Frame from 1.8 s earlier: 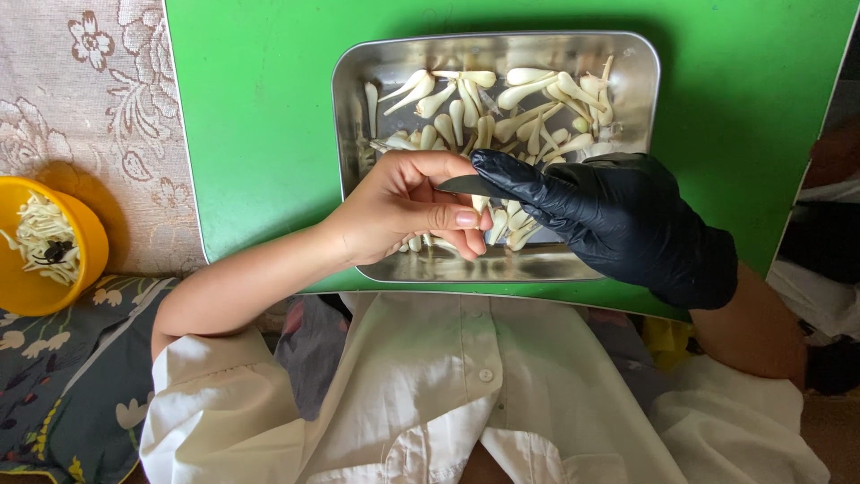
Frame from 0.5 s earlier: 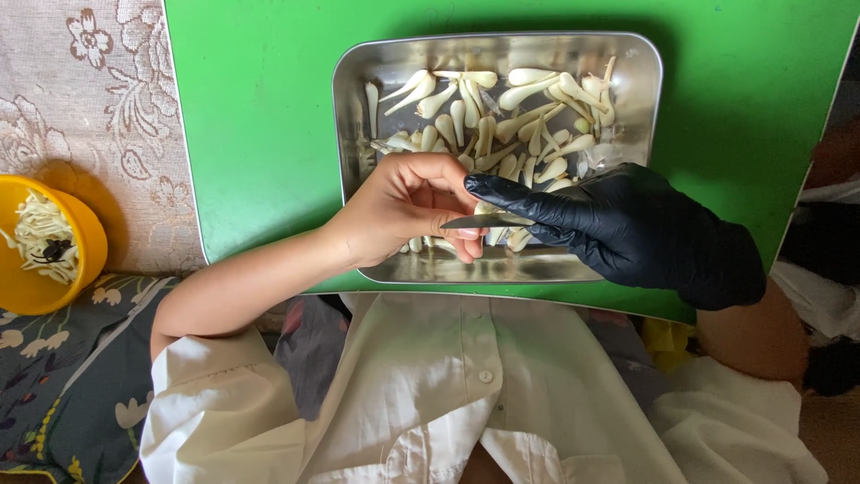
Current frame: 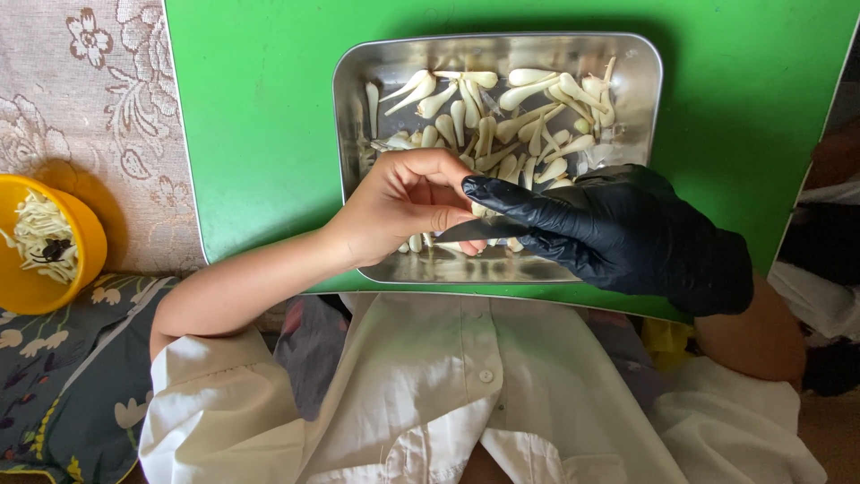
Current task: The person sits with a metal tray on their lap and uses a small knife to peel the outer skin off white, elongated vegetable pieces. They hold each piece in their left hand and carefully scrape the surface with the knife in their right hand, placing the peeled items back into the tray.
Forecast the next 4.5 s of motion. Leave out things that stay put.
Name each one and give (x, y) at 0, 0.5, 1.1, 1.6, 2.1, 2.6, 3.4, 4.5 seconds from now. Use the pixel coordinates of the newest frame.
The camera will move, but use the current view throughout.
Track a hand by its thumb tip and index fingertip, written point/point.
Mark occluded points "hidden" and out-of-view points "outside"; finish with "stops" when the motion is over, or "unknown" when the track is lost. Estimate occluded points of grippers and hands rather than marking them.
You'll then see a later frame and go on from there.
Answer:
small dark-bladed knife: (478, 230) (482, 219) (476, 234) (476, 222) (476, 222) (485, 223) (481, 225) (480, 212)
white elongated vegetable bulb: (478, 208) (480, 201) (476, 214) (474, 209) (472, 209) (477, 208) (472, 193) (472, 192)
left hand: (467, 223)/(471, 202) (465, 219)/(477, 200) (469, 220)/(475, 209) (470, 213)/(484, 208) (466, 214)/(486, 202) (465, 219)/(483, 207) (464, 200)/(481, 174) (462, 201)/(465, 186)
right hand: (535, 250)/(489, 194) (535, 243)/(496, 170) (529, 257)/(490, 197) (550, 233)/(488, 197) (533, 236)/(487, 185) (565, 241)/(497, 191) (526, 241)/(490, 167) (530, 237)/(494, 172)

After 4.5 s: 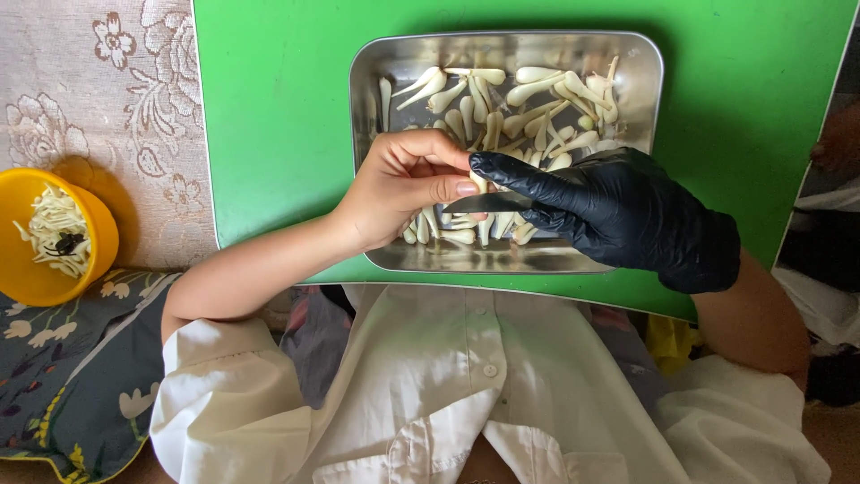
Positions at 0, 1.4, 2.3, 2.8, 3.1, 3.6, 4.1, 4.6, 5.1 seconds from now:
small dark-bladed knife: (485, 203) (488, 185) (487, 165) (482, 207) stops
white elongated vegetable bulb: (478, 181) (484, 200) (481, 193) (478, 179) stops
left hand: (468, 190)/(472, 176) (469, 195)/(473, 177) (470, 198)/(478, 187) (464, 187)/(482, 151) (463, 188)/(475, 157) stops
right hand: (534, 229)/(500, 163) (542, 210)/(497, 164) (566, 196)/(502, 143) (528, 220)/(495, 154) (531, 218)/(487, 162) (530, 228)/(491, 165) (534, 227)/(493, 171) (555, 214)/(489, 173) (542, 219)/(490, 172)

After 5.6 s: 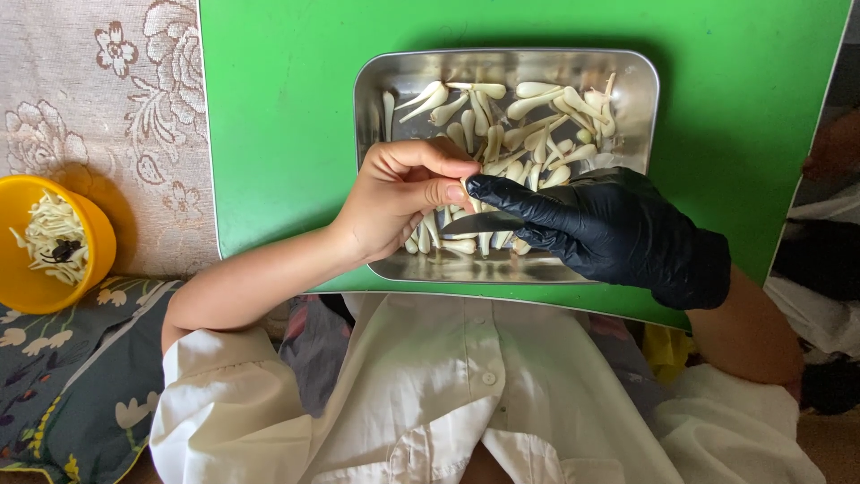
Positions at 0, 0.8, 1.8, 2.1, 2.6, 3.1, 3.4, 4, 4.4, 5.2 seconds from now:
small dark-bladed knife: (484, 222) (483, 220) (479, 209) (485, 224) (485, 223) (486, 222) (483, 214) (483, 205) (492, 191) (491, 218)
white elongated vegetable bulb: (472, 196) (469, 197) (464, 188) (473, 189) (470, 184) (471, 183) (470, 173) (474, 179) (482, 208) (476, 191)
left hand: (459, 193)/(465, 173) (459, 196)/(465, 177) (459, 195)/(467, 172) (458, 187)/(474, 162) (459, 187)/(468, 166) (458, 186)/(467, 166) (457, 181)/(465, 161) (460, 185)/(471, 165) (468, 203)/(476, 190) (468, 208)/(470, 169)
right hand: (538, 248)/(493, 192) (552, 229)/(489, 188) (549, 225)/(484, 188) (532, 248)/(496, 181) (548, 240)/(497, 194) (532, 245)/(496, 180) (535, 239)/(488, 190) (532, 219)/(488, 178) (543, 207)/(504, 170) (526, 236)/(517, 138)

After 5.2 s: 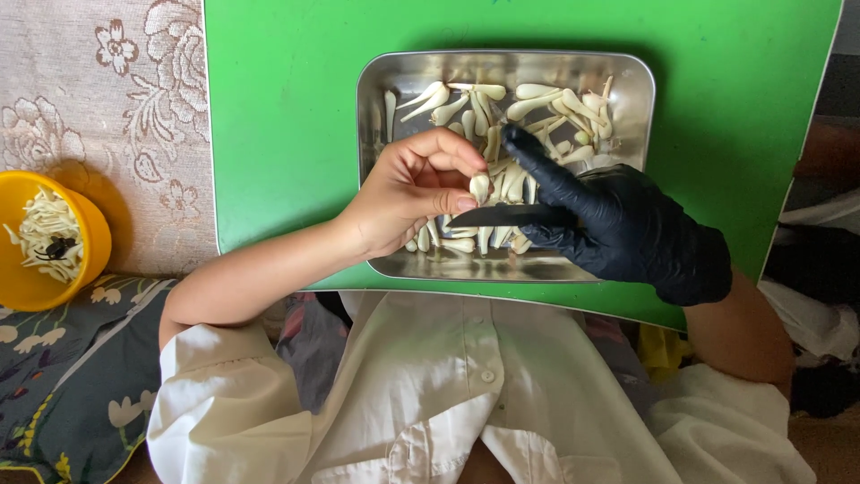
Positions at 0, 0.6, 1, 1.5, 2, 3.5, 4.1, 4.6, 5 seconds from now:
small dark-bladed knife: (493, 215) (493, 193) (503, 161) (487, 217) (490, 214) (489, 198) (489, 192) (486, 215) (485, 190)
white elongated vegetable bulb: (480, 188) (487, 202) (487, 205) (475, 186) (479, 187) (477, 181) (476, 180) (476, 174) (477, 202)
left hand: (471, 205)/(474, 166) (475, 210)/(474, 185) (478, 216)/(477, 200) (467, 192)/(479, 167) (468, 197)/(475, 172) (464, 183)/(475, 166) (460, 184)/(472, 164) (466, 186)/(478, 162) (466, 187)/(477, 172)
right hand: (528, 233)/(520, 137) (552, 218)/(500, 172) (556, 194)/(521, 143) (529, 239)/(500, 169) (532, 232)/(505, 162) (537, 216)/(505, 159) (546, 216)/(500, 172) (534, 232)/(493, 188) (554, 201)/(494, 175)

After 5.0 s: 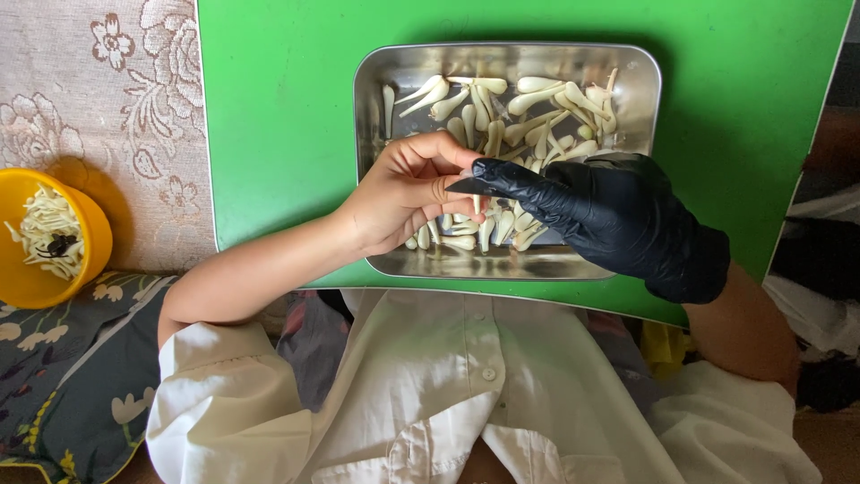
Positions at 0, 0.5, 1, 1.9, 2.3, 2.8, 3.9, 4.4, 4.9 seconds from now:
small dark-bladed knife: (485, 187) (487, 172) (500, 133) (495, 205) (492, 212) (492, 207) (496, 209) (515, 175) (499, 188)
white elongated vegetable bulb: (477, 199) (480, 192) (483, 209) (475, 177) (477, 187) (478, 188) (482, 191) (482, 189) (484, 196)
left hand: (466, 183)/(477, 169) (467, 192)/(474, 174) (476, 210)/(507, 180) (466, 190)/(479, 159) (466, 201)/(471, 174) (467, 199)/(472, 175) (472, 198)/(482, 180) (469, 191)/(484, 172) (469, 193)/(487, 172)
right hand: (556, 197)/(494, 171) (556, 201)/(500, 155) (569, 174)/(520, 115) (552, 221)/(512, 163) (535, 239)/(504, 170) (535, 236)/(505, 168) (539, 243)/(504, 170) (553, 210)/(523, 145) (557, 220)/(507, 166)

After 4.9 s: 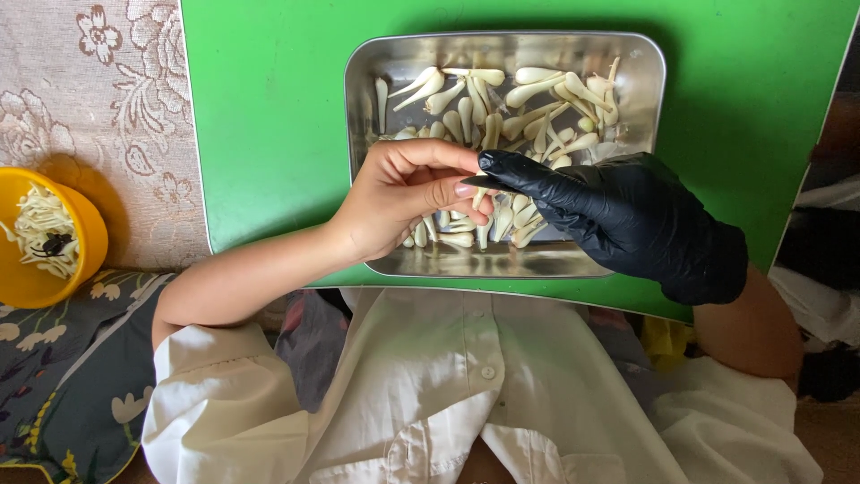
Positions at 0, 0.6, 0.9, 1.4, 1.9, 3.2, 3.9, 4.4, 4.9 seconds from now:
small dark-bladed knife: (497, 184) (493, 191) (492, 193) (492, 186) (496, 187) (488, 191) (535, 170) (656, 230) (566, 183)
white elongated vegetable bulb: (481, 194) (478, 183) (479, 182) (475, 196) (475, 195) (479, 207) (491, 267) (139, 65) hidden
left hand: (466, 190)/(484, 169) (464, 190)/(482, 172) (463, 188)/(481, 170) (456, 183)/(476, 165) (459, 188)/(479, 170) (466, 201)/(481, 184) (470, 267)/(513, 253) (155, 73)/(130, 49) (77, 189)/(81, 185)
right hand: (556, 216)/(504, 161) (556, 219)/(502, 169) (546, 219)/(497, 171) (545, 211)/(492, 165) (546, 216)/(499, 169) (537, 216)/(500, 169) (581, 197)/(560, 142) (673, 273)/(683, 228) (604, 219)/(597, 169)

